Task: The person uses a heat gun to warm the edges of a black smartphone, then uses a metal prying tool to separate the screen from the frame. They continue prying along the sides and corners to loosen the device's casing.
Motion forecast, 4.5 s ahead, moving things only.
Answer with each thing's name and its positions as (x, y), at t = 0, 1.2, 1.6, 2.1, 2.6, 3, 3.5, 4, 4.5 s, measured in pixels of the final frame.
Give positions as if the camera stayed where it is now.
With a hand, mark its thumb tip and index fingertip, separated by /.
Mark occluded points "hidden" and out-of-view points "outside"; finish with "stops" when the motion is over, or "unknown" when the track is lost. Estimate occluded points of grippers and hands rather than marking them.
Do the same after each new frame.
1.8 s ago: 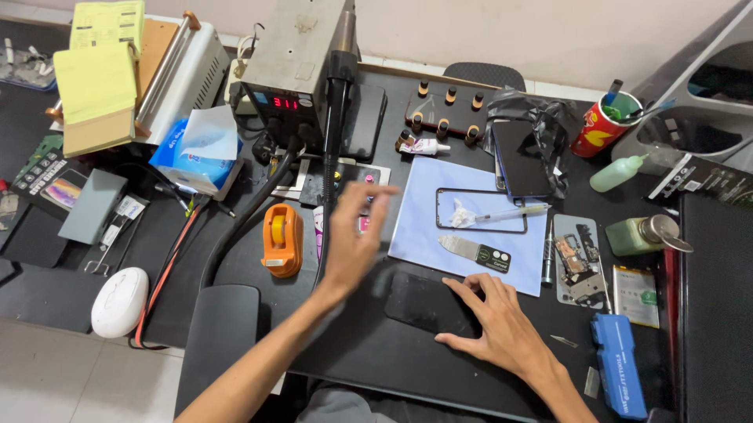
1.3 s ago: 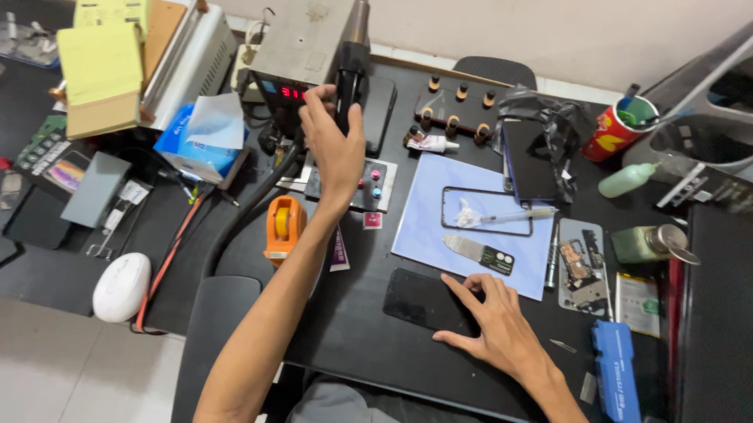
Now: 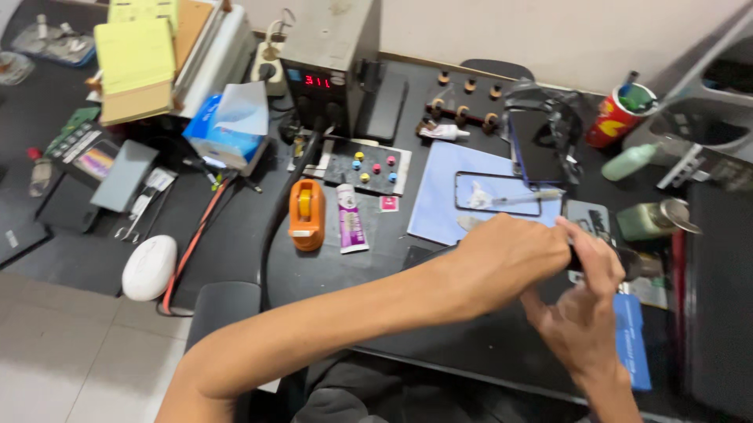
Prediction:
black heat gun with hose: (576, 256) (518, 231) (496, 224) (490, 245) (467, 234) (455, 209) (442, 210) (439, 223) (425, 207)
left hand: (536, 269)/(539, 260) (513, 262)/(523, 171) (505, 244)/(515, 183) (501, 264)/(498, 246) (485, 245)/(480, 239) (481, 220)/(469, 213) (464, 222)/(452, 218) (456, 236)/(449, 231) (441, 218)/(435, 211)
right hand: (522, 280)/(581, 240) (533, 211)/(526, 180) (556, 232)/(509, 213) (529, 255)/(461, 242) (459, 276)/(440, 282) (448, 317)/(450, 297) (436, 304)/(440, 301) (536, 270)/(548, 282) (524, 274)/(529, 265)

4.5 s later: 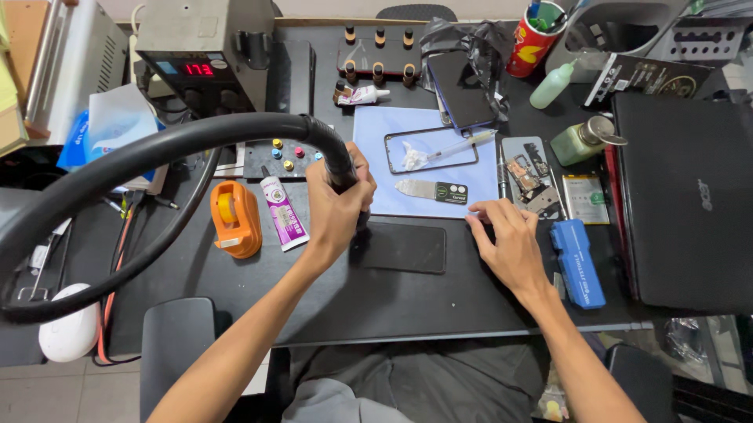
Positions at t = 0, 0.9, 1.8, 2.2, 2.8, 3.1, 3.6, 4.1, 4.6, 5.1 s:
black heat gun with hose: (345, 182) (356, 187) (356, 183) (340, 179) (334, 168) (341, 172) (354, 179) (405, 176) (395, 168) (370, 179)
black smartphone: (399, 248) (399, 248) (398, 249) (405, 251) (403, 231) (405, 232) (414, 232) (417, 245) stops
flat metal prying tool with black handle: (432, 190) (432, 190) (432, 190) (432, 190) (432, 190) (432, 190) (432, 190) (432, 190) (432, 190) (447, 189)
left hand: (369, 188)/(359, 184) (378, 193)/(367, 191) (372, 197)/(367, 195) (360, 189)/(354, 188) (357, 175)/(353, 178) (361, 180)/(357, 183) (373, 185)/(369, 188) (428, 188)/(422, 191) (416, 178)/(413, 181) (392, 192)/(386, 195)
right hand: (469, 222)/(473, 212) (467, 224)/(469, 216) (420, 282)/(431, 226) (417, 284)/(429, 228) (405, 267)/(439, 224) (403, 266)/(439, 230) (403, 263)/(446, 240) (460, 217)/(471, 223) (480, 210)/(489, 222) (464, 221)/(470, 198)

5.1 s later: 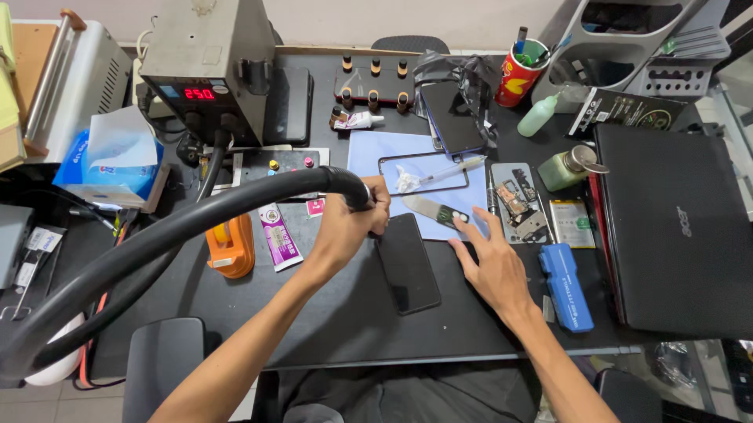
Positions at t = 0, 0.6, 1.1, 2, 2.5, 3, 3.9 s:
black heat gun with hose: (362, 202) (386, 215) (380, 210) (381, 210) (374, 202) (367, 194) (380, 206)
left hand: (383, 215)/(377, 217) (408, 230)/(402, 229) (400, 222)/(392, 220) (405, 229)/(400, 225) (399, 217)/(390, 213) (390, 210)/(384, 208) (406, 219)/(402, 215)

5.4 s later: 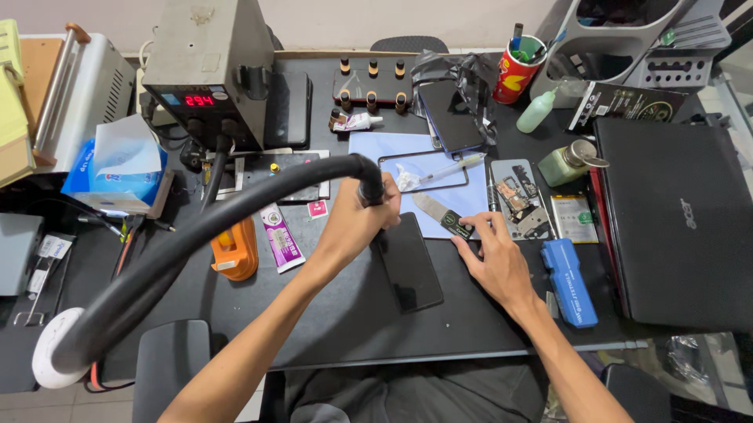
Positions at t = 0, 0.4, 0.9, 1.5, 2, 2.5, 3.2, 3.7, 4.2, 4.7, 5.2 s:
left hand: (394, 208)/(392, 212) (406, 221)/(406, 218) (405, 212)/(402, 208) (393, 209)/(391, 207) (407, 223)/(404, 224) (409, 211)/(407, 209) (389, 204)/(389, 203) (403, 224)/(400, 225) (413, 222)/(410, 220) (395, 204)/(393, 202) (394, 216)/(395, 217)

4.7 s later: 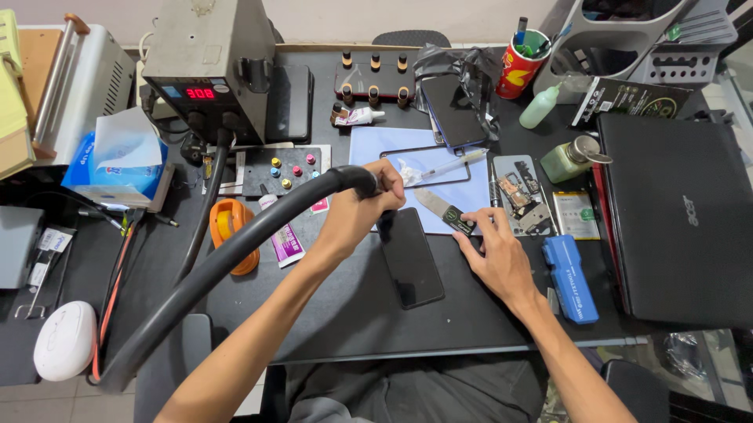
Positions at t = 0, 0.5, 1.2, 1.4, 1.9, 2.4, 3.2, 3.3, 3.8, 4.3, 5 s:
black heat gun with hose: (373, 189) (377, 192) (385, 200) (381, 198) (377, 191) (388, 199) (385, 202) (383, 199) (373, 187) (385, 196) (386, 198)
left hand: (399, 199)/(397, 196) (398, 211)/(399, 211) (419, 214)/(414, 211) (417, 207)/(410, 207) (404, 203)/(404, 204) (408, 223)/(409, 221) (419, 212)/(414, 212) (417, 207)/(412, 208) (398, 201)/(398, 199) (407, 213)/(409, 214) (420, 209)/(414, 209)

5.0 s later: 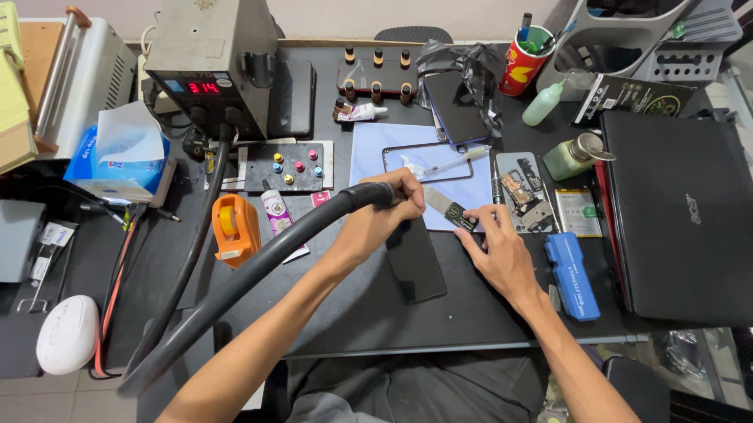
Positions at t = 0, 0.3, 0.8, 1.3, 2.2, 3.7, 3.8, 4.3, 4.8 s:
left hand: (422, 208)/(416, 208) (417, 199)/(411, 203) (406, 205)/(408, 206) (418, 226)/(420, 221) (417, 202)/(413, 206) (422, 211)/(417, 210) (420, 208)/(415, 207) (412, 204)/(409, 207) (416, 226)/(417, 223)

